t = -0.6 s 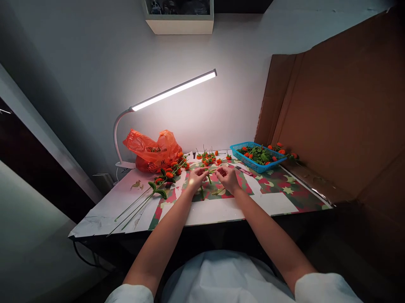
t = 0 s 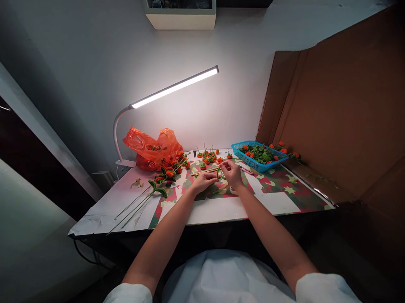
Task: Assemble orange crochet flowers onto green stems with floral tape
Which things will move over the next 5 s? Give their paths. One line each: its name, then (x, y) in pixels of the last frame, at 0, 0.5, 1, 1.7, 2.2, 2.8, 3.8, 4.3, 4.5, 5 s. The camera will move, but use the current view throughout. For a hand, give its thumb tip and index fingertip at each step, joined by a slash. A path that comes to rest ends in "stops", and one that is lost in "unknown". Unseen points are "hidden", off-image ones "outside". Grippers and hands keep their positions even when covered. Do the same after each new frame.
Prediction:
left hand: (220, 180)/(218, 182) (213, 170)/(212, 173) (211, 167)/(212, 172) (211, 169)/(210, 173) (213, 170)/(212, 177) (214, 172)/(213, 176) unknown
right hand: (220, 164)/(220, 167) (223, 163)/(223, 167) (222, 163)/(223, 167) (212, 175)/(213, 178) (216, 174)/(213, 173) (214, 173)/(214, 176) (216, 173)/(210, 173) (216, 172)/(212, 176) stops

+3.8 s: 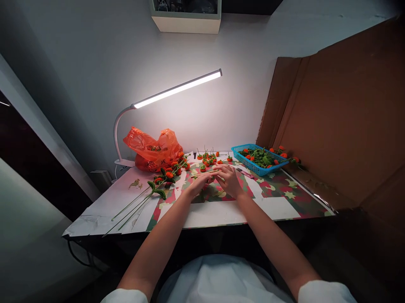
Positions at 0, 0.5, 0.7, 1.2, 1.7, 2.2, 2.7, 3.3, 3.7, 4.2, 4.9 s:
right hand: (216, 176)/(210, 176) (217, 175)/(212, 179) (217, 175)/(212, 180) (217, 175)/(214, 178) (216, 174)/(213, 177) (217, 174)/(216, 177) (211, 178)/(210, 180) (213, 178)/(214, 179) (214, 176)/(217, 176) (217, 173)/(217, 175) (214, 179)/(214, 184)

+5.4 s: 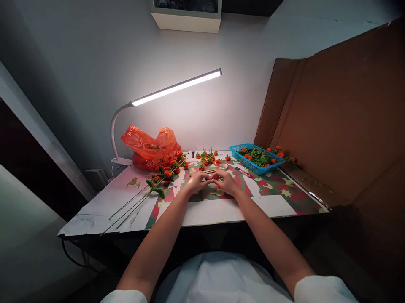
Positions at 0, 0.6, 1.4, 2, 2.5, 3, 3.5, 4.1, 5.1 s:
left hand: (213, 181)/(209, 185) (214, 178)/(210, 183) (212, 178)/(208, 184) (213, 176)/(210, 182) (212, 176)/(211, 181) (212, 177)/(212, 180) (211, 179)/(211, 184) (209, 175)/(211, 178) (212, 177)/(213, 171)
right hand: (212, 180)/(212, 181) (212, 178)/(211, 177) (212, 179)/(213, 180) (212, 176)/(214, 179) (213, 176)/(213, 179) (212, 177)/(212, 179) (211, 179)/(211, 181) (211, 178)/(210, 171) (212, 175)/(211, 173)

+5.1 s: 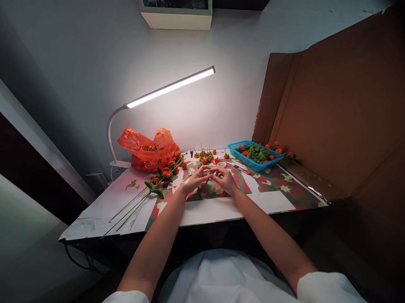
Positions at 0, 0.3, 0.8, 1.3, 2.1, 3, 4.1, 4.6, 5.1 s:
green crochet leaf sprig on a thin stem: (205, 181) (205, 181) (205, 181) (205, 180) (207, 176) (217, 178) (209, 180) stops
left hand: (210, 176)/(211, 170) (211, 176)/(211, 176) (212, 177)/(210, 180) (210, 172)/(209, 173) (211, 175)/(209, 178) (222, 194)/(219, 190) (206, 177)/(207, 175) (204, 182)/(206, 180) (204, 181)/(206, 182)
right hand: (210, 174)/(209, 172) (209, 176)/(209, 175) (210, 176)/(209, 177) (209, 176)/(211, 174) (215, 170)/(213, 174) (228, 178)/(227, 177) (215, 176)/(216, 179) (213, 177)/(215, 180) (210, 177)/(210, 178)

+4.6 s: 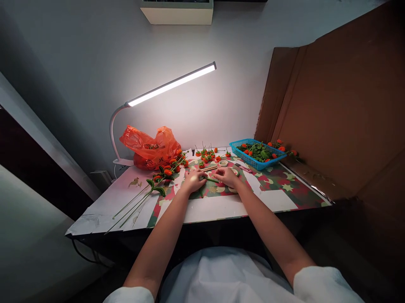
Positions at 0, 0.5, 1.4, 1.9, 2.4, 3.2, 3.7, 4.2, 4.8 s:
green crochet leaf sprig on a thin stem: (210, 178) (210, 177) (214, 167) (214, 167) (214, 173) (213, 176) (209, 176) (207, 180) (206, 179)
left hand: (205, 181)/(207, 178) (205, 179)/(207, 180) (214, 175)/(210, 173) (212, 172)/(211, 174) (214, 176)/(212, 178) (212, 184)/(211, 185) (212, 181)/(206, 178) (211, 178)/(203, 177) (206, 175)/(202, 175)

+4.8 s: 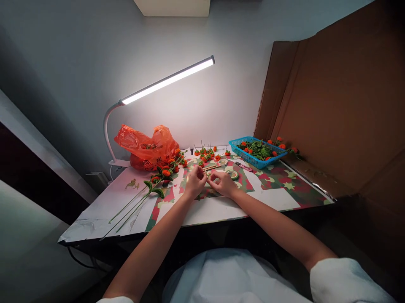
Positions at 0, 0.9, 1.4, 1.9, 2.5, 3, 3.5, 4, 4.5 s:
left hand: (206, 175)/(202, 175) (208, 173)/(203, 173) (208, 174)/(204, 174) (209, 176)/(209, 177) (209, 177)/(207, 182) (210, 179)/(209, 181) (210, 175)/(207, 174) (210, 176)/(210, 181) (212, 181)/(211, 181)
right hand: (208, 181)/(212, 183) (207, 176)/(209, 176) stops

